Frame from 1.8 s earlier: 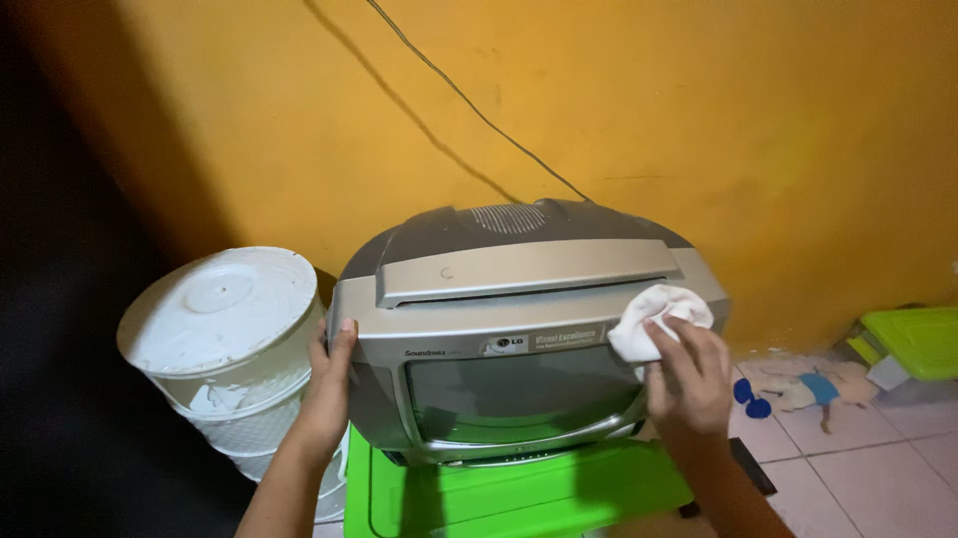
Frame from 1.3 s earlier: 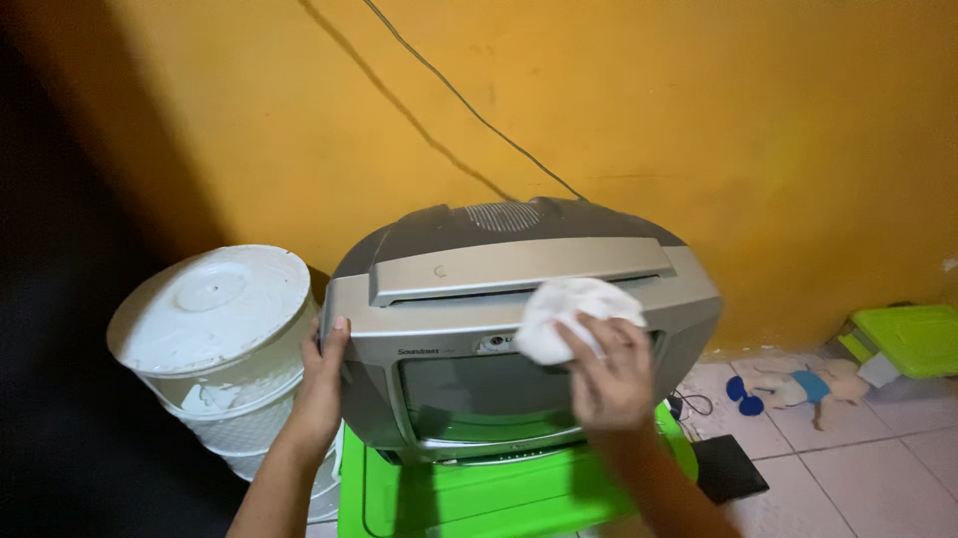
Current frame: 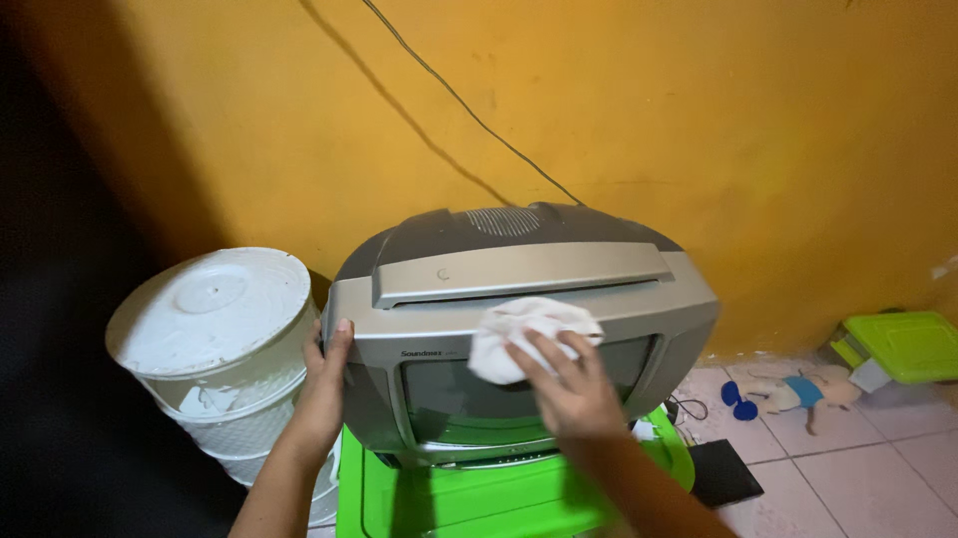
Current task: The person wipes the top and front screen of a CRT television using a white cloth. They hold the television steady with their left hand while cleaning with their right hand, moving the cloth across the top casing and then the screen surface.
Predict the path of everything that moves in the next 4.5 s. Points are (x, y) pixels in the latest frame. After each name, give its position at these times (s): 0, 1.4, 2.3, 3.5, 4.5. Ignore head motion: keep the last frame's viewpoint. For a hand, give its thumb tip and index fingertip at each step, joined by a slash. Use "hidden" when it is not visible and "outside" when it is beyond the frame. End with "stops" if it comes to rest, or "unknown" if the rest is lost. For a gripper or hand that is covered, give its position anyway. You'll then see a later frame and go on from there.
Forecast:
white cloth: (530, 336) (401, 396) (403, 417) (412, 448) (428, 454)
right hand: (538, 380)/(514, 346) (395, 435)/(389, 398) (395, 443)/(399, 413) (416, 473)/(413, 449) (445, 478)/(434, 454)

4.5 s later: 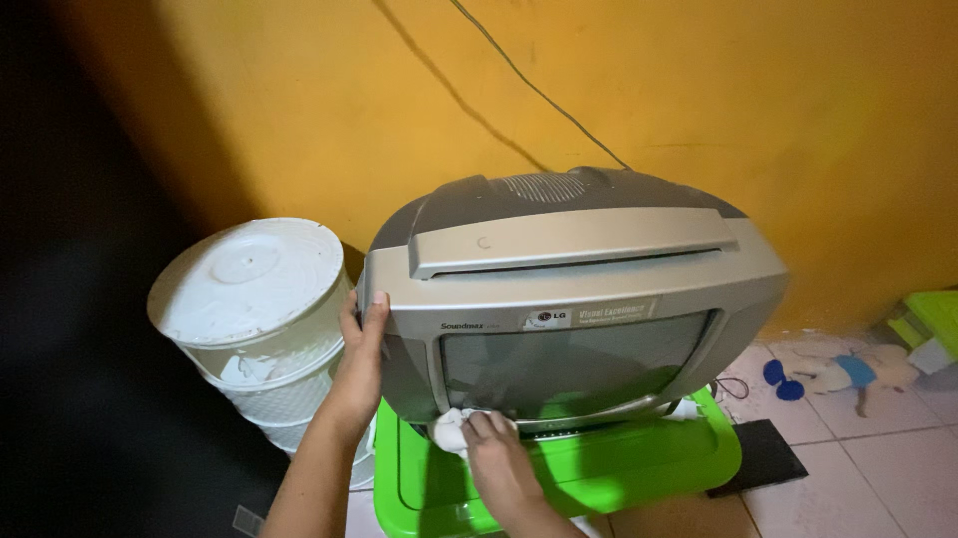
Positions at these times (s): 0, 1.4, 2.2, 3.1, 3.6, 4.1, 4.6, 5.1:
white cloth: (461, 430) (542, 412) (522, 376) (510, 360) (589, 420) (540, 371) (574, 420) (541, 363)
right hand: (478, 454)/(468, 431) (549, 439)/(526, 418) (531, 397)/(514, 373) (519, 387)/(506, 358) (574, 446)/(563, 433) (545, 399)/(527, 371) (566, 441)/(552, 423) (550, 389)/(535, 362)

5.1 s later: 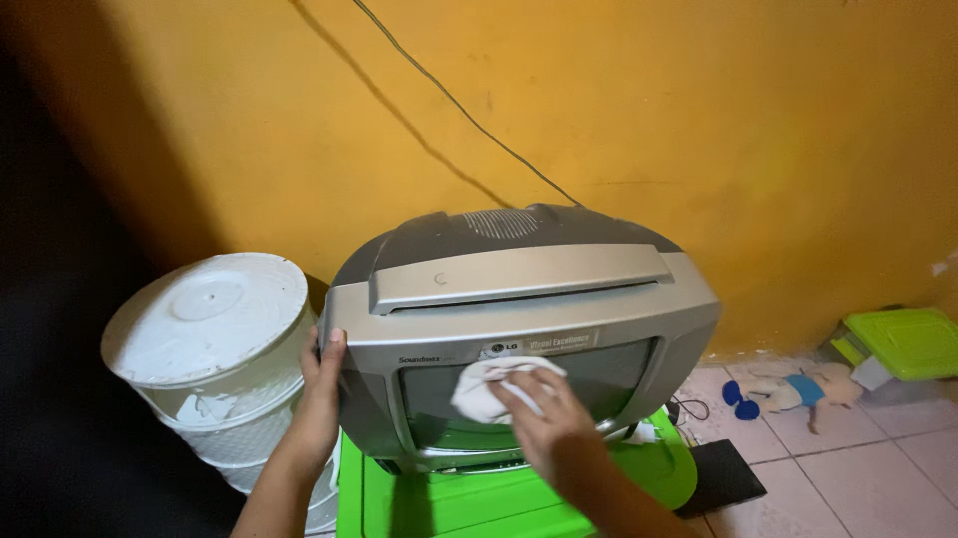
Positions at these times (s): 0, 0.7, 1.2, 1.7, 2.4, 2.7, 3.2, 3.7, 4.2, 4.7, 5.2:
white cloth: (503, 387) (572, 428) (451, 411) (539, 442) (407, 443) (486, 459) (500, 411) (522, 450) (503, 406) (516, 450) (528, 379)
right hand: (512, 412)/(497, 386) (579, 454)/(559, 433) (469, 440)/(443, 408) (550, 464)/(526, 444) (409, 483)/(399, 466) (489, 474)/(474, 454) (517, 434)/(490, 404) (527, 473)/(506, 453) (519, 425)/(497, 403) (528, 475)/(501, 454) (544, 398)/(525, 379)

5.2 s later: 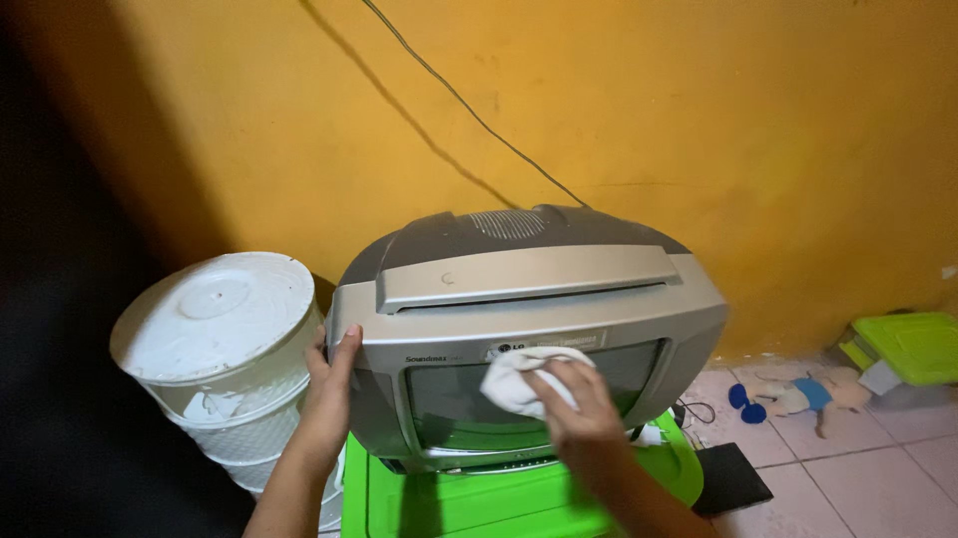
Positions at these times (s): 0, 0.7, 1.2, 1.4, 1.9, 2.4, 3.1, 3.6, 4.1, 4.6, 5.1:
white cloth: (531, 378) (559, 444) (506, 391) (470, 418) (576, 434) (442, 406) (577, 429) (458, 422) (580, 433) (491, 396) (563, 446)
right hand: (546, 397)/(528, 378) (568, 467)/(547, 448) (527, 409)/(505, 386) (499, 447)/(463, 423) (593, 459)/(567, 438) (457, 429)/(432, 403) (590, 453)/(569, 434) (481, 447)/(450, 425) (594, 456)/(572, 439) (502, 413)/(484, 395) (564, 463)/(547, 453)

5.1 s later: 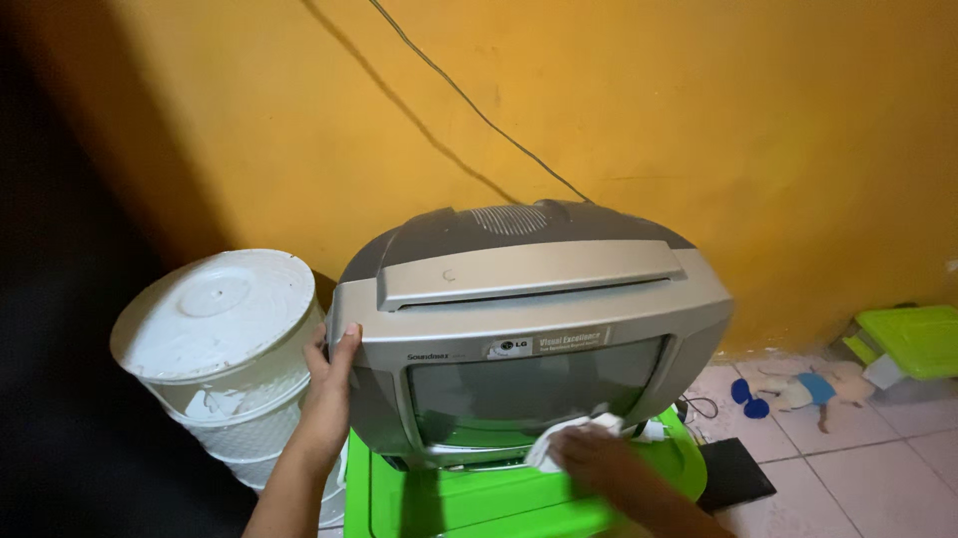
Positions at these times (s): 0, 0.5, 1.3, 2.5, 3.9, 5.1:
white cloth: (567, 441) (524, 384) (612, 396) (560, 379) (523, 448) (594, 418)
right hand: (569, 458)/(551, 447) (537, 398)/(518, 381) (628, 423)/(605, 396) (580, 397)/(555, 377) (527, 474)/(507, 457) (606, 440)/(581, 420)

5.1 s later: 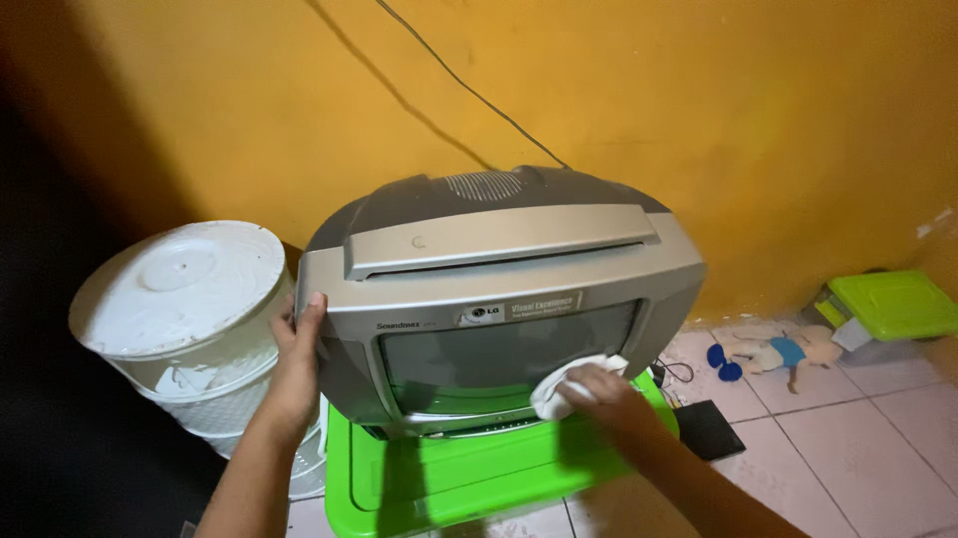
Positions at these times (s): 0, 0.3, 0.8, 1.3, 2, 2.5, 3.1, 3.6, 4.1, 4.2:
white cloth: (573, 384) (516, 347) (516, 408) (519, 344) (546, 400) (571, 281) (443, 308) (577, 241) (361, 260) (354, 262)
right hand: (585, 405)/(560, 386) (537, 362)/(514, 342) (521, 432)/(499, 416) (539, 356)/(519, 338) (556, 419)/(530, 402) (586, 302)/(574, 262) (468, 317)/(454, 272) (601, 229)/(609, 199) (325, 290)/(348, 235) (319, 288)/(333, 246)

